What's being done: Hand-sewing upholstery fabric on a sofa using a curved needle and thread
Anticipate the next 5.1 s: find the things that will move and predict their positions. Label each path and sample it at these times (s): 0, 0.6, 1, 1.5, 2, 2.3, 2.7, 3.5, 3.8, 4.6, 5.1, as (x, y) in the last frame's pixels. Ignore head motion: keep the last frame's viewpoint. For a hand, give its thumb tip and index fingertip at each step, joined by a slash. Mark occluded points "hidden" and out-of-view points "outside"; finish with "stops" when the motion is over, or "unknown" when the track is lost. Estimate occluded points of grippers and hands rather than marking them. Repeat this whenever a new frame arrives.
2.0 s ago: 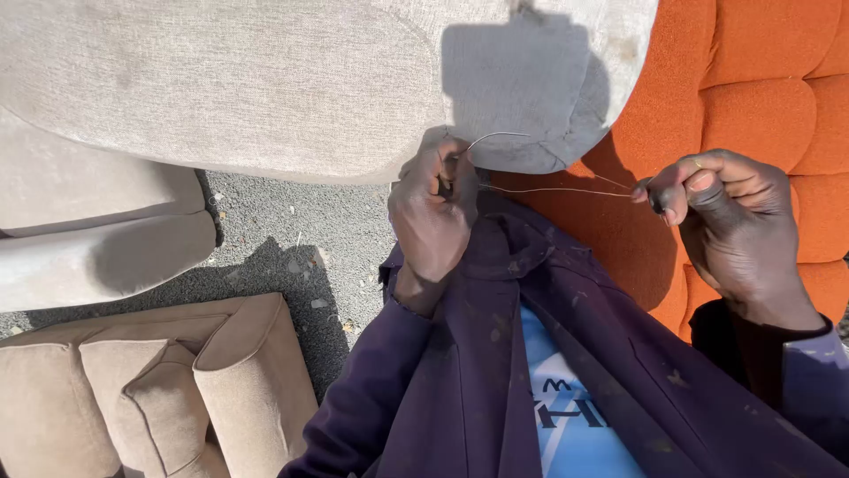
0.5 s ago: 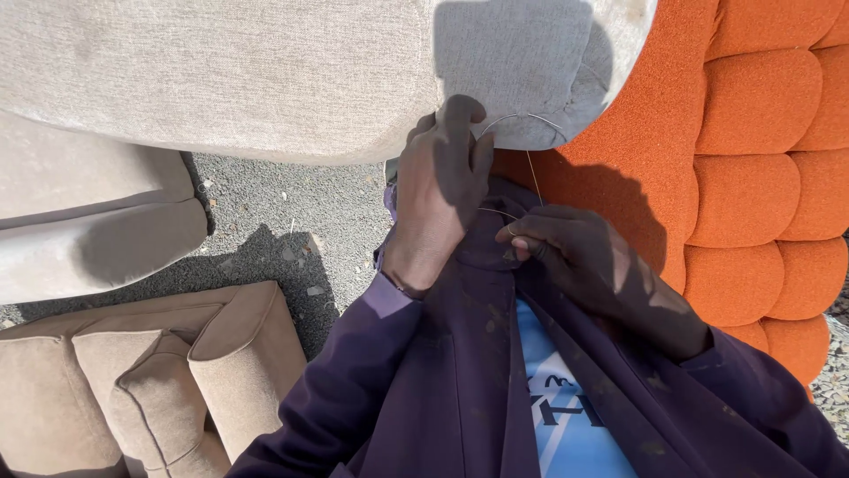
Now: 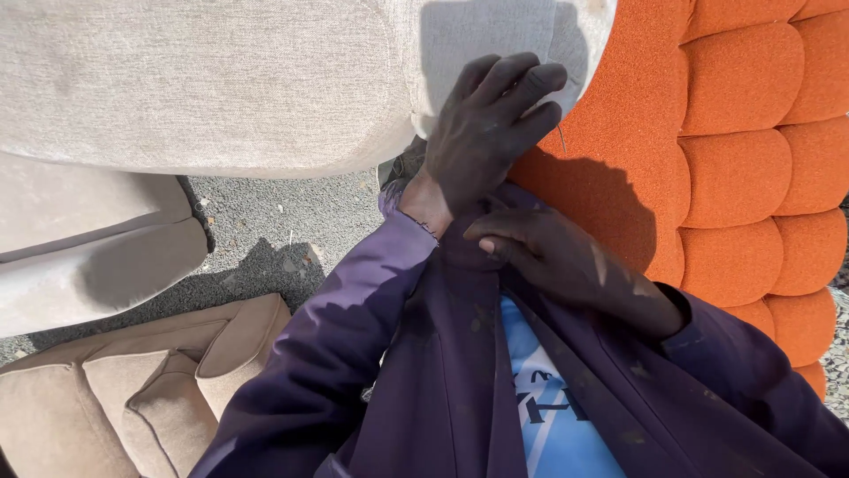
curved metal needle: (560, 133) (527, 212) (506, 171) (479, 117) (474, 119) (483, 117) (476, 122) (538, 151) (622, 217) (471, 127) (493, 113)
yellow sewing thread: (497, 154) (474, 134) (551, 176) (514, 172) (509, 173) (511, 176) (508, 174) (515, 164) (518, 160) (528, 169) (530, 163)
left hand: (555, 115)/(545, 112) (532, 211)/(540, 211) (354, 185)/(370, 171) (439, 144)/(451, 141) (441, 141)/(445, 131) (449, 144)/(458, 134) (445, 141)/(453, 132) (519, 129)/(524, 130) (587, 193)/(628, 181) (448, 154)/(447, 150) (459, 140)/(454, 142)
right hand: (483, 243)/(467, 242) (549, 143)/(517, 138) (661, 154)/(630, 164) (546, 201)/(520, 203) (532, 198)/(508, 203) (532, 200)/(509, 203) (528, 200)/(506, 203) (485, 273)/(467, 256) (529, 195)/(499, 197) (629, 138)/(592, 130) (597, 173)/(562, 173)

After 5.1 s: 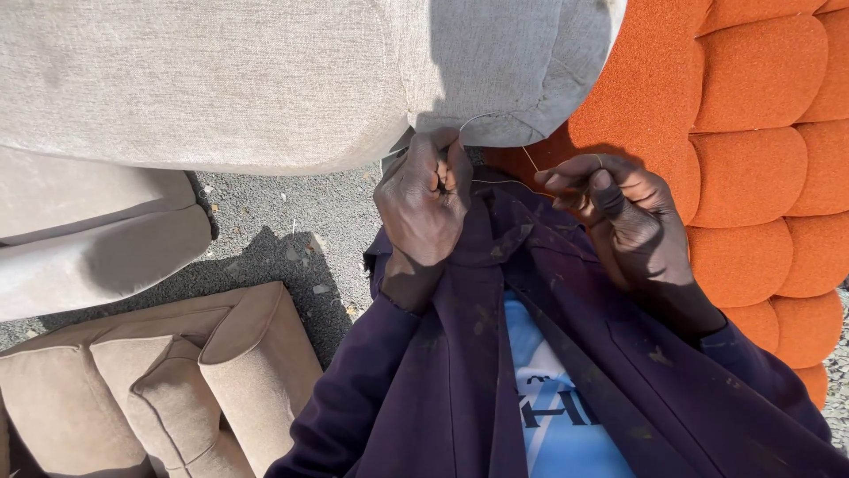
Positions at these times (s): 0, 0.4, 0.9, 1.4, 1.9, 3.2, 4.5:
curved metal needle: (494, 114) (492, 112) (542, 120) (599, 214) (340, 204) (480, 116) (495, 119)
yellow sewing thread: (531, 166) (513, 168) (519, 164) (525, 160) (497, 180) (493, 172) (474, 177)
left hand: (458, 141)/(453, 143) (456, 118)/(463, 120) (496, 108)/(491, 116) (567, 222)/(616, 195) (348, 205)/(358, 181) (448, 132)/(459, 132) (465, 127)/(456, 134)
right hand: (598, 178)/(563, 176) (549, 188)/(526, 185) (487, 268)/(474, 224) (521, 182)/(483, 184) (590, 152)/(561, 155) (542, 177)/(510, 179) (489, 196)/(464, 191)

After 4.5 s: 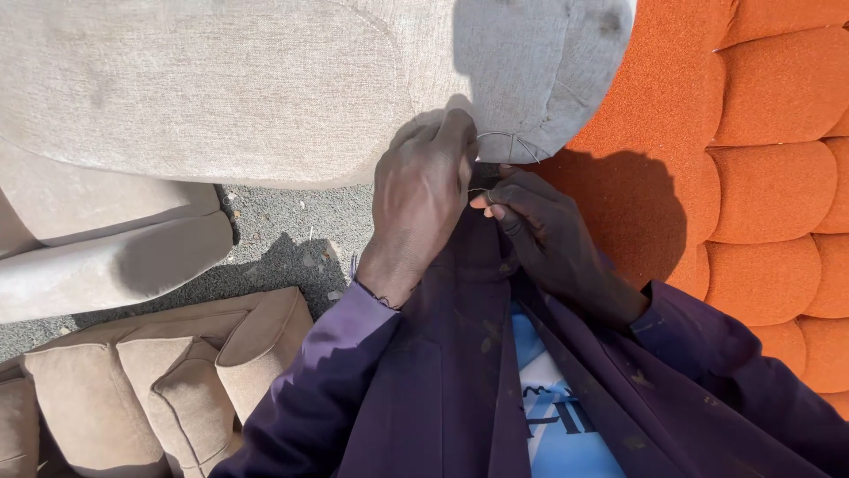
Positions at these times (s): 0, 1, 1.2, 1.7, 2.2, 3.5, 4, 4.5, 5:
curved metal needle: (501, 133) (392, 252) (263, 230) (502, 124) (504, 122) (562, 165) (606, 236) (307, 273) (505, 145)
yellow sewing thread: (480, 189) (494, 232) (525, 229) (525, 184) (512, 188) hidden (514, 147) (472, 271) (502, 236)
left hand: (472, 140)/(463, 147) (408, 248)/(429, 244) (281, 232)/(291, 208) (471, 138)/(476, 141) (468, 127)/(484, 121) (531, 138)/(538, 121) (549, 205)/(591, 193) (316, 295)/(322, 284) (473, 156)/(480, 173)
right hand: (493, 207)/(470, 202) (562, 172)/(517, 156) (643, 153)/(610, 146) (536, 225)/(504, 221) (514, 235)/(485, 228) (575, 137)/(566, 183) (602, 205)/(600, 241) (546, 204)/(520, 207) (513, 191)/(498, 176)

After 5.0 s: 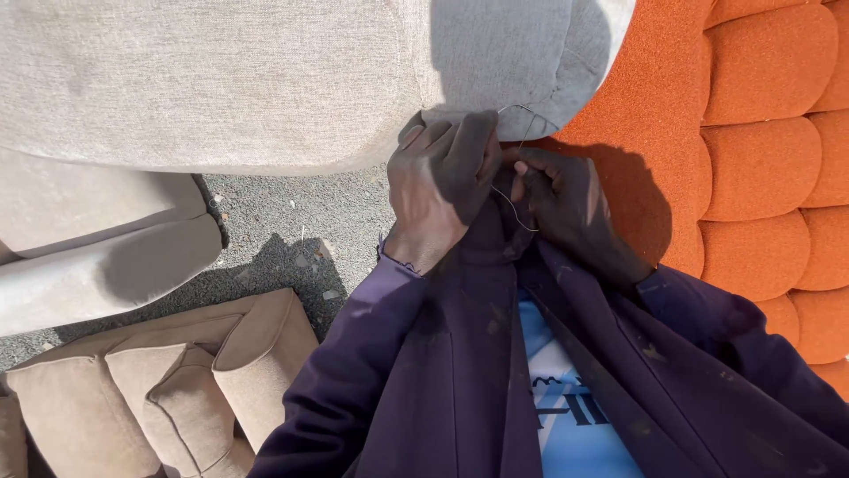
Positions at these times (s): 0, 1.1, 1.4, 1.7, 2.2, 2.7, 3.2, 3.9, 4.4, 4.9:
curved metal needle: (517, 106) (507, 105) (541, 115) (545, 132) (536, 154) (557, 165) (545, 139) (528, 101) (529, 101) (568, 114)
yellow sewing thread: (512, 207) (503, 222) (494, 217) (512, 151) (518, 136) (525, 118) (514, 231) (535, 184) (525, 187) (523, 164)
left hand: (484, 120)/(491, 138) (472, 124)/(479, 121) (505, 122)/(515, 122) (485, 123)/(497, 118) (545, 120)/(533, 116) (529, 159)/(553, 145) (333, 205)/(346, 199) (502, 127)/(507, 118) (492, 103)/(501, 105) (525, 115)/(538, 109)
right hand: (519, 164)/(502, 149) (512, 159)/(500, 144) (498, 181)/(502, 187) (588, 147)/(581, 159) (539, 141)/(545, 159) (557, 180)/(549, 195) (629, 168)/(600, 162) (548, 240)/(521, 243) (530, 244)/(506, 242) (497, 240)/(491, 228)

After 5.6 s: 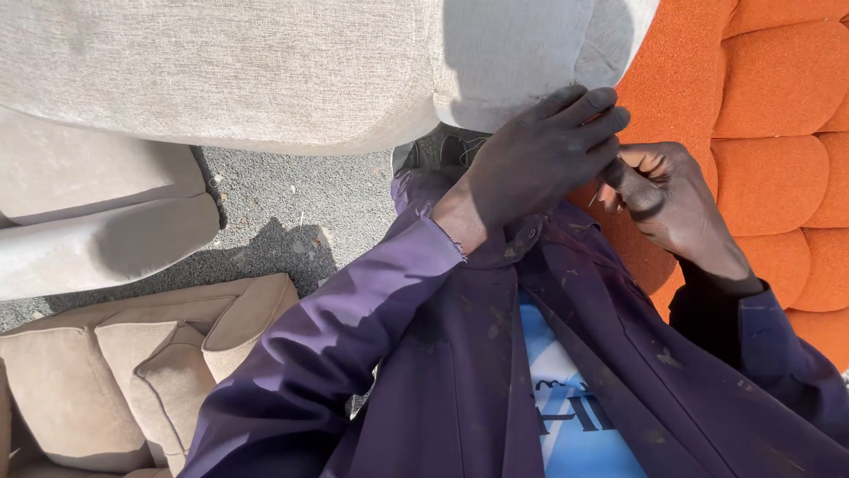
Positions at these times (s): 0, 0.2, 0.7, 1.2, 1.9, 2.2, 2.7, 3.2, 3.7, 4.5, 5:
curved metal needle: (594, 195) (582, 226) (562, 174) (535, 108) (539, 107) (549, 113) (559, 122) (594, 192) (551, 147) (451, 43) hidden
yellow sewing thread: (531, 134) (531, 127) (482, 233) (517, 167) (514, 168) (506, 167) (527, 143) (510, 170) (493, 196) (542, 151) (541, 170)
left hand: (601, 155)/(605, 144) (551, 190)/(570, 184) (347, 232)/(355, 216) (497, 120)/(503, 123) (498, 113)/(511, 111) (516, 104)/(518, 113) (494, 116)/(508, 101) (596, 143)/(595, 146) (381, 230)/(394, 227) (455, 61)/(468, 54) (324, 67)/(320, 93)
right hand: (598, 159)/(602, 206) (583, 196)/(565, 210) (535, 196)/(515, 198) (504, 205)/(488, 208) (500, 204)/(487, 210) (495, 195)/(482, 200) (540, 188)/(542, 202) (591, 155)/(625, 191) (560, 153)/(531, 138) (621, 165)/(587, 185) (618, 215)/(588, 225)

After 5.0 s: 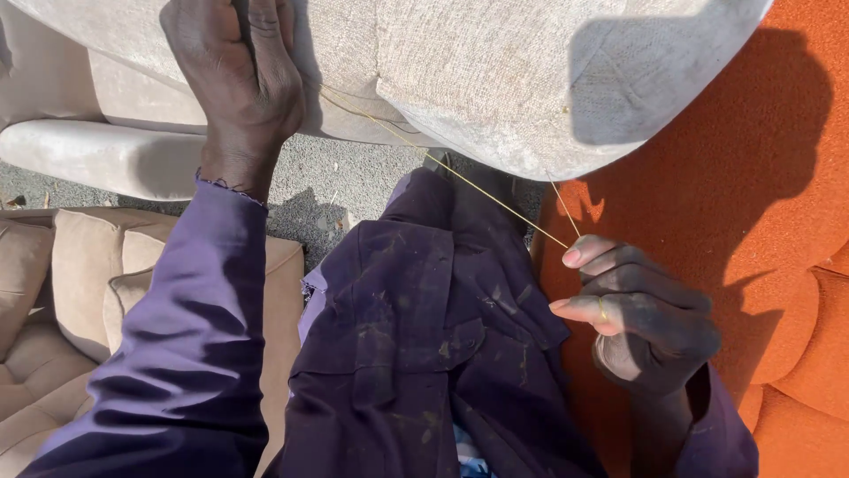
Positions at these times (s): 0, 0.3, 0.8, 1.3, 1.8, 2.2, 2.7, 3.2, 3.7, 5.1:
curved metal needle: hidden hidden hidden (524, 149) (520, 125) (525, 133) (505, 172) (572, 232) (462, 272) (504, 149)
yellow sewing thread: (511, 210) (510, 196) (482, 189) (444, 268) (470, 224) (460, 220) (425, 208) (487, 184) (547, 161) (520, 211)
left hand: outside/(256, 19) outside/(211, 6) outside/(249, 22) (470, 124)/(467, 134) (469, 116)/(474, 112) (488, 109)/(490, 120) (463, 140)/(454, 143) (566, 194)/(544, 204) (484, 270)/(507, 268) (458, 129)/(462, 135)
right hand: (602, 316)/(565, 312) (595, 284)/(559, 286) (612, 278)/(577, 273) (458, 310)/(449, 270) (422, 279)/(422, 256) (416, 252)/(420, 239) (509, 325)/(509, 289) (590, 203)/(570, 240) (552, 260)/(542, 185) (509, 253)/(504, 208)

